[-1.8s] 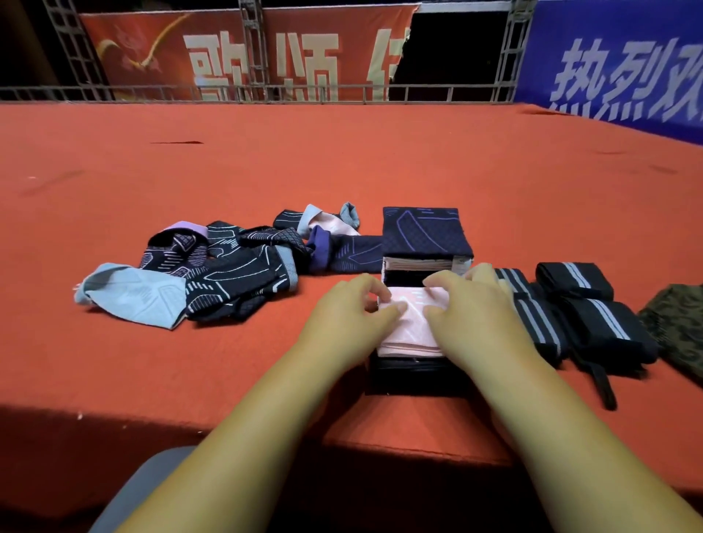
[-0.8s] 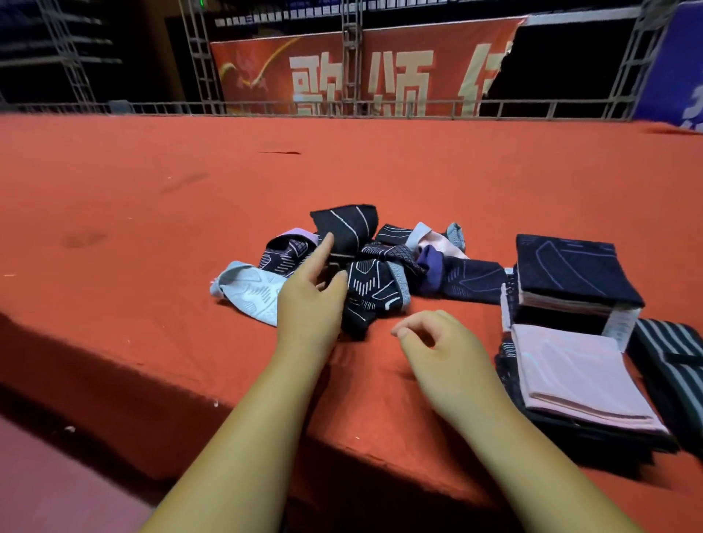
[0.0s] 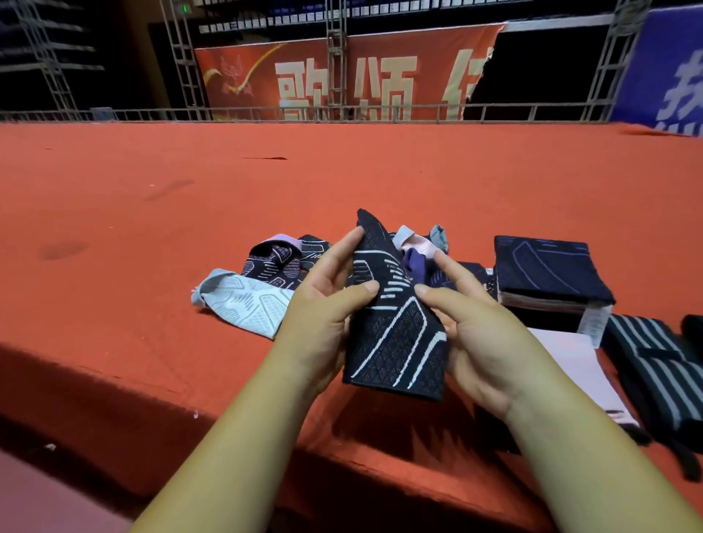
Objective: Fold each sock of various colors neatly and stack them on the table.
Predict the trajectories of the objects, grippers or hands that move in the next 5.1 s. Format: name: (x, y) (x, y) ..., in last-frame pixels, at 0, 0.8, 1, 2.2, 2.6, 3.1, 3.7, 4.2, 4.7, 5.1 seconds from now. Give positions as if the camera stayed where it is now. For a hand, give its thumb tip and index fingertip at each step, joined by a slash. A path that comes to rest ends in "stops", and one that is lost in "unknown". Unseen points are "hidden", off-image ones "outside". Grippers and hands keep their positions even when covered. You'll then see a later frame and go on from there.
black sock with white lines: (390, 313) (408, 331) (402, 327) (408, 335) (399, 313) (455, 306) (605, 354) (587, 384) (581, 377) (581, 377)
left hand: (376, 290)/(364, 233) (387, 300)/(391, 272) (381, 296)/(390, 269) (390, 286)/(390, 283) (377, 300)/(384, 276) (436, 308)/(399, 249) (547, 350)/(543, 310) (541, 390)/(525, 340) (461, 316)/(462, 310) (364, 345)/(356, 327)
right hand: (417, 287)/(426, 247) (420, 295)/(419, 265) (421, 296)/(418, 274) (441, 288)/(435, 275) (419, 283)/(426, 291) (473, 286)/(495, 257) (594, 324)/(580, 298) (563, 356)/(555, 333) (549, 314)/(532, 307) (436, 322)/(425, 324)

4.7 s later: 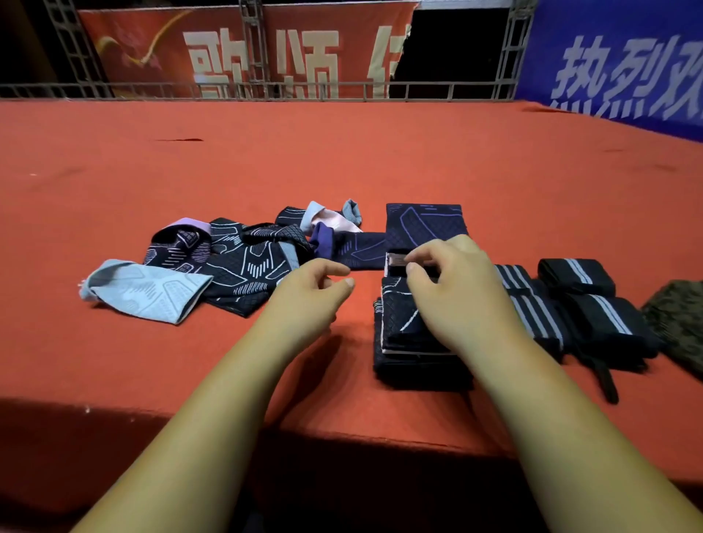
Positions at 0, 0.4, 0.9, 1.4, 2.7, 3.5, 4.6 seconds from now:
black sock with white lines and gray cuff: (253, 267) (253, 267) (250, 266) (270, 257) (301, 317) (293, 321) (286, 339)
left hand: (349, 278)/(350, 272) (273, 319)/(267, 303) (271, 300)/(279, 296) (261, 256)/(262, 242) (259, 246)/(258, 231) (219, 230)/(263, 239) (238, 253)/(245, 258)
right hand: (415, 266)/(404, 262) (322, 284)/(314, 288) (293, 314)/(287, 321) (298, 290)/(295, 275) (319, 239)/(314, 268) (299, 249)/(337, 294) (275, 282)/(286, 283)

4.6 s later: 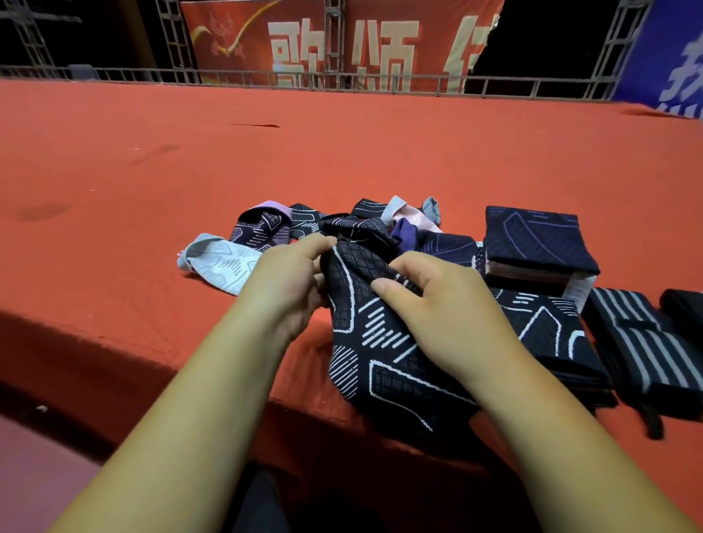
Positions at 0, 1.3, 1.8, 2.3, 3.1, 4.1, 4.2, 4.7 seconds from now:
black sock with white lines and gray cuff: (384, 341) (382, 329) (390, 317) (391, 287) (391, 270) (592, 294) (610, 303) (585, 344)
left hand: (338, 244)/(342, 249) (344, 226)/(353, 243) (366, 264)/(363, 246) (362, 261)/(370, 233) (364, 248)/(374, 231) (477, 254)/(461, 258) (493, 271)/(481, 237) (516, 327)/(508, 298)
right hand: (378, 279)/(387, 282) (403, 266)/(403, 283) (413, 266)/(415, 292) (405, 263)/(411, 235) (414, 259)/(423, 249) (541, 276)/(574, 225) (552, 283)/(567, 239) (536, 321)/(537, 303)

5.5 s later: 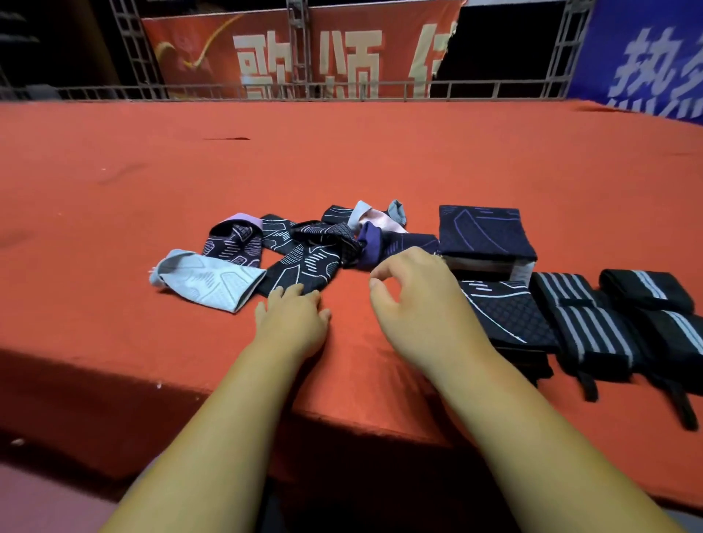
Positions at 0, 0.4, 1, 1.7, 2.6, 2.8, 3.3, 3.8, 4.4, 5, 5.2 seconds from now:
black sock with white lines and gray cuff: (303, 268) (319, 299) (348, 299) (359, 271) (368, 277) (365, 269) (363, 276) (363, 296) (356, 306) (354, 289) (356, 301)
left hand: (326, 310)/(317, 295) (321, 293)/(333, 249) (299, 241)/(332, 279) (336, 255)/(355, 262) (326, 244)/(337, 234) (323, 248)/(353, 221) (345, 225)/(343, 222) (327, 224)/(334, 214) (318, 208)/(335, 231) (327, 248)/(335, 245) (338, 252)/(339, 249)
right hand: (377, 283)/(371, 285) (365, 302)/(346, 256) (371, 252)/(368, 285) (374, 259)/(366, 265) (404, 248)/(401, 245) (398, 255)/(387, 240) (420, 222)/(423, 250) (385, 213)/(377, 214) (393, 218)/(381, 226) (361, 267)/(360, 261) (371, 255)/(382, 219)

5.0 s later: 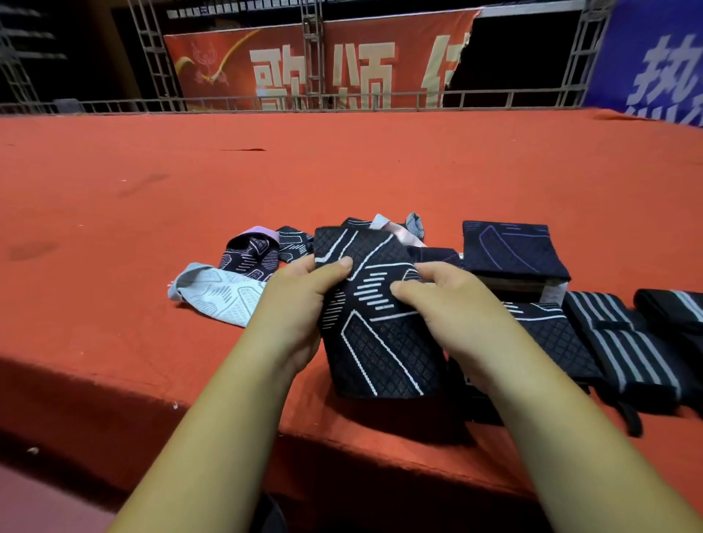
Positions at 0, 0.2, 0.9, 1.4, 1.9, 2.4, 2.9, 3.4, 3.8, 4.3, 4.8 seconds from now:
black sock with white lines and gray cuff: (379, 311) (380, 323) (371, 301) (373, 301) (381, 306) (463, 295) (535, 334) (528, 342) (519, 341) stops
light blue sock: (218, 293) (218, 293) (218, 293) (218, 293) (218, 293) (218, 293) (218, 293) (218, 293) (218, 293) (218, 293) (247, 299)
left hand: (351, 267)/(358, 263) (363, 272)/(362, 267) (354, 271)/(352, 246) (349, 267)/(347, 264) (350, 249)/(356, 266) (432, 273)/(404, 243) (492, 325)/(479, 290) (499, 336)/(480, 300) (461, 306)/(443, 287) (309, 326)/(293, 320) (303, 308)/(306, 301)
right hand: (388, 288)/(385, 281) (399, 276)/(409, 238) (398, 273)/(395, 248) (404, 267)/(403, 261) (423, 249)/(423, 243) (481, 264)/(477, 252) (532, 309)/(523, 290) (526, 323)/(522, 305) (507, 293)/(499, 285) (372, 311)/(361, 311) (352, 339)/(349, 319)

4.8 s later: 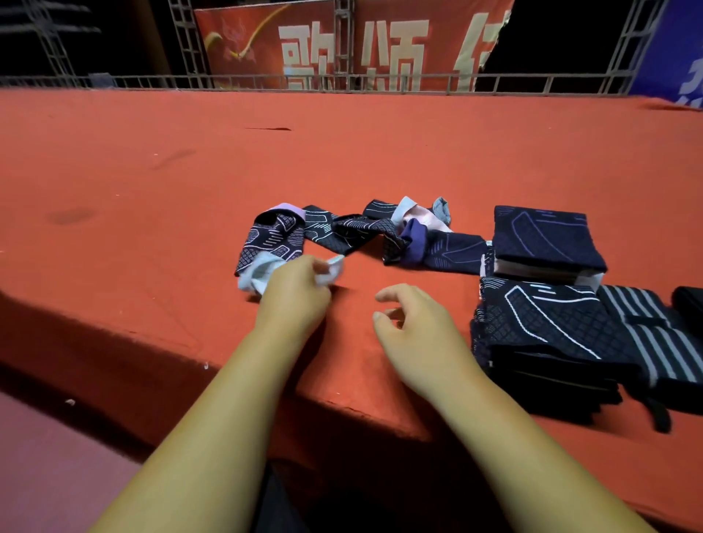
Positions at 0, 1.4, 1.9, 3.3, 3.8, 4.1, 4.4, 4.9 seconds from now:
light blue sock: (275, 271) (369, 291) (380, 297) (379, 288) (378, 263) (382, 279) (388, 304) (393, 305)
left hand: (329, 283)/(332, 277) (351, 282)/(379, 286) (356, 310)/(364, 295) (333, 266)/(346, 253) (349, 249)/(359, 238) (356, 221)/(370, 231) (375, 255)/(376, 266) (380, 274)/(386, 240)
right hand: (377, 316)/(375, 297) (391, 296)/(383, 282) (404, 290)/(401, 284) (418, 283)/(396, 266) (413, 251)/(396, 244) (418, 230)/(412, 254) (445, 223)/(415, 236) (421, 257)/(425, 229)

